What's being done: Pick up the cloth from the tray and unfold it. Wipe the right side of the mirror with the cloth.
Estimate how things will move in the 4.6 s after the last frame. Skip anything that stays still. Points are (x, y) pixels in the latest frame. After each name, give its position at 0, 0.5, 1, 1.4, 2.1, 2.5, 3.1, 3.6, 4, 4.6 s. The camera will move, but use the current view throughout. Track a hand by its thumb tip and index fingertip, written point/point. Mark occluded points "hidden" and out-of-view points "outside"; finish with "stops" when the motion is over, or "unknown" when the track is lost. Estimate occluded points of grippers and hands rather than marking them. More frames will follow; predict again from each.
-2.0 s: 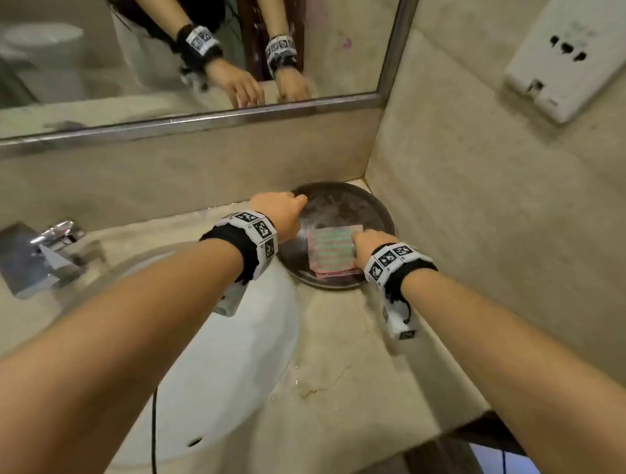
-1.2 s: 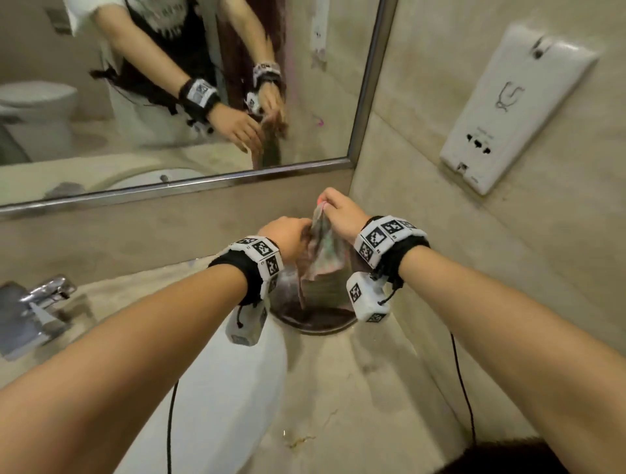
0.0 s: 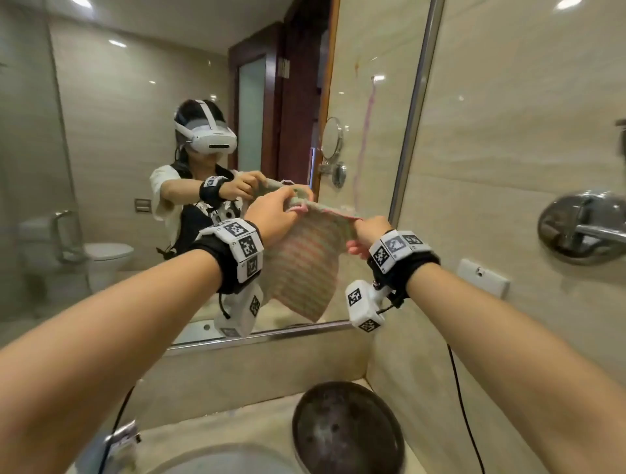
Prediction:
pink and green striped cloth: (307, 259) (332, 200) (339, 110) (341, 88) (339, 90) (340, 95) (357, 111) (356, 169) (337, 177) (362, 140)
left hand: (305, 206)/(295, 206) (293, 132)/(299, 151) (329, 77)/(318, 42) (320, 78)/(325, 55) (277, 71)/(276, 38) (270, 78)/(266, 38) (288, 93)/(284, 63) (290, 123)/(284, 88) (281, 158)/(270, 127) (281, 160)/(271, 129)
right hand: (355, 223)/(351, 233) (372, 151)/(370, 152) (359, 90)/(397, 34) (364, 74)/(379, 46) (323, 61)/(347, 23) (317, 71)/(328, 33) (331, 93)/(341, 56) (331, 156)/(346, 125) (314, 167)/(323, 137) (355, 119)/(372, 94)

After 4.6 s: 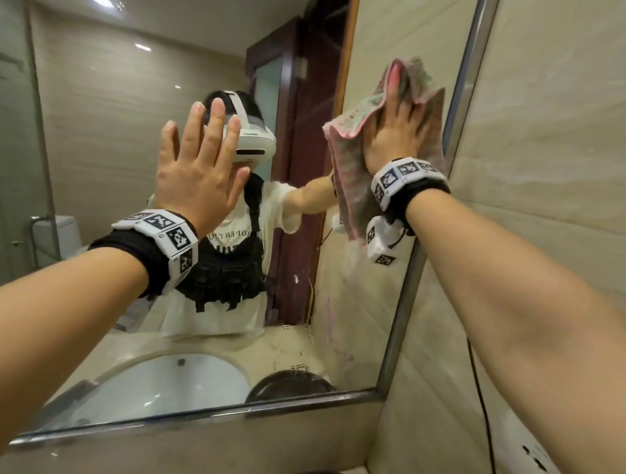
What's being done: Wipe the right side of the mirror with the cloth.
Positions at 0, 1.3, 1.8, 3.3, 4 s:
pink and green striped cloth: (377, 142) (326, 296) (338, 226) (309, 339) (301, 361)
left hand: (245, 167)/(230, 119) (263, 217)/(263, 179) (261, 216)/(262, 182) (261, 223)/(265, 186) (270, 303)/(279, 270)
right hand: (367, 110)/(395, 74) (306, 310)/(311, 266) (311, 212)/(331, 171) (290, 338)/(318, 303) (283, 367)/(284, 327)

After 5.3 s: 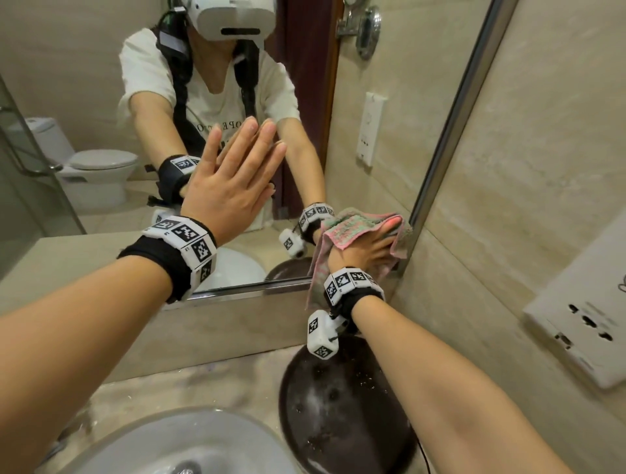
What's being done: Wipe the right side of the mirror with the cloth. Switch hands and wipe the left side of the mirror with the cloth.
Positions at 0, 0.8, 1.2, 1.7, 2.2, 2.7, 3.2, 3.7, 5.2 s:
pink and green striped cloth: (354, 242) outside outside outside (326, 32) (251, 217) (217, 252) (95, 266) outside
left hand: (270, 181)/(279, 140) (235, 76)/outside outside outside (130, 22)/outside (82, 260)/(76, 212) (35, 317)/(20, 282) outside outside
right hand: (343, 221)/(397, 220) outside outside outside (263, 28)/outside (220, 251)/(203, 210) (197, 306)/(178, 272) (62, 330)/(46, 282) outside

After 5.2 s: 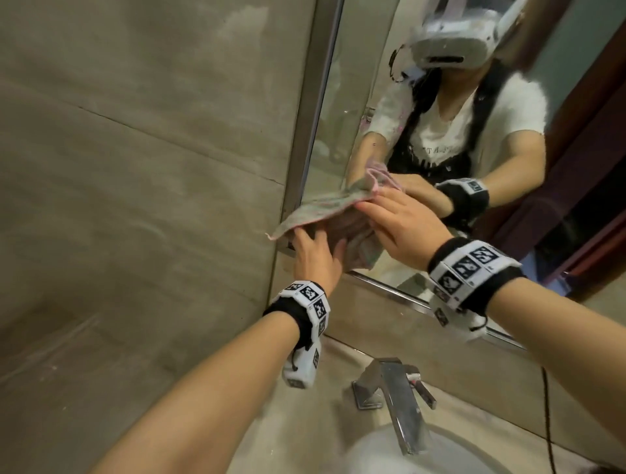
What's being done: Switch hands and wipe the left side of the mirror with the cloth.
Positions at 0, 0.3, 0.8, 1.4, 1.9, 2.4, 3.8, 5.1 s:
pink and green striped cloth: (337, 217) (359, 225) (373, 216) (371, 213) (328, 233) (392, 111) (408, 297) (399, 138)
left hand: (343, 242)/(322, 228) (350, 232)/(331, 220) (361, 220)/(379, 215) (360, 213)/(350, 169) (339, 249)/(321, 207) (420, 107)/(424, 32) (407, 291)/(386, 268) (420, 109)/(418, 67)
right hand: (368, 220)/(355, 206) (406, 240)/(401, 232) (399, 205)/(402, 158) (401, 208)/(399, 171) (475, 192)/(480, 149) (489, 191)/(508, 143) (488, 193)/(506, 146) (490, 199)/(503, 147)

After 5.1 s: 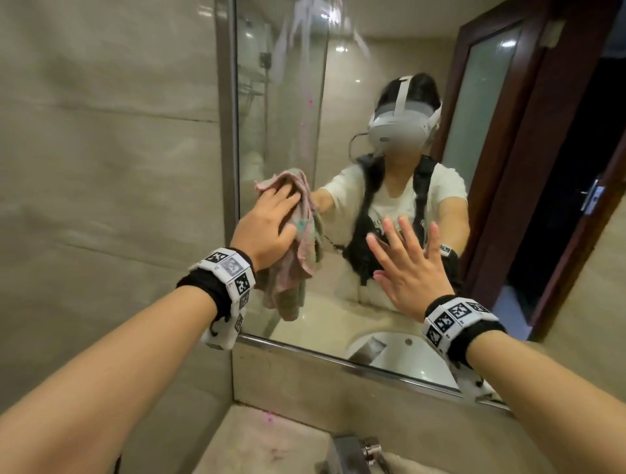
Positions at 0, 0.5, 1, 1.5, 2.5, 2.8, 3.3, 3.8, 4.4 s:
pink and green striped cloth: (291, 239) (291, 232) (290, 225) (317, 136) (317, 54) (310, 44) (311, 7) (302, 83) (328, 155)
left hand: (295, 221)/(297, 191) (306, 206)/(295, 188) (311, 192)/(295, 160) (342, 66)/(300, 5) outside outside outside (282, 7)/outside (348, 109)/(364, 58)
right hand: (378, 270)/(374, 232) (378, 272)/(373, 234) (379, 267)/(375, 232) (383, 164)/(388, 111) (364, 113)/(362, 78) (328, 73)/(353, 15) outside (324, 109)/(306, 80) (416, 82)/(418, 61)

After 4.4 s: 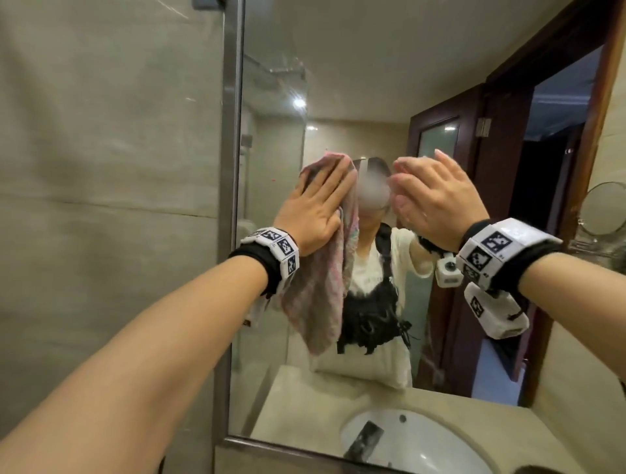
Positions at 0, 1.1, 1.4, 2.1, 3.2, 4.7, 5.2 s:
pink and green striped cloth: (323, 249) (284, 230) (283, 213) (303, 223) (279, 308) (286, 470) outside
left hand: (339, 211)/(351, 171) (304, 195)/(322, 164) (293, 177)/(305, 136) (326, 192)/(340, 159) (297, 266)/(310, 243) (306, 461)/(325, 447) (292, 469)/(307, 449)
right hand: (397, 194)/(396, 177) (374, 218)/(369, 204) (355, 222)/(347, 206) (377, 222)/(373, 199) (344, 275)/(338, 250) (343, 414)/(331, 390) (318, 406)/(306, 380)

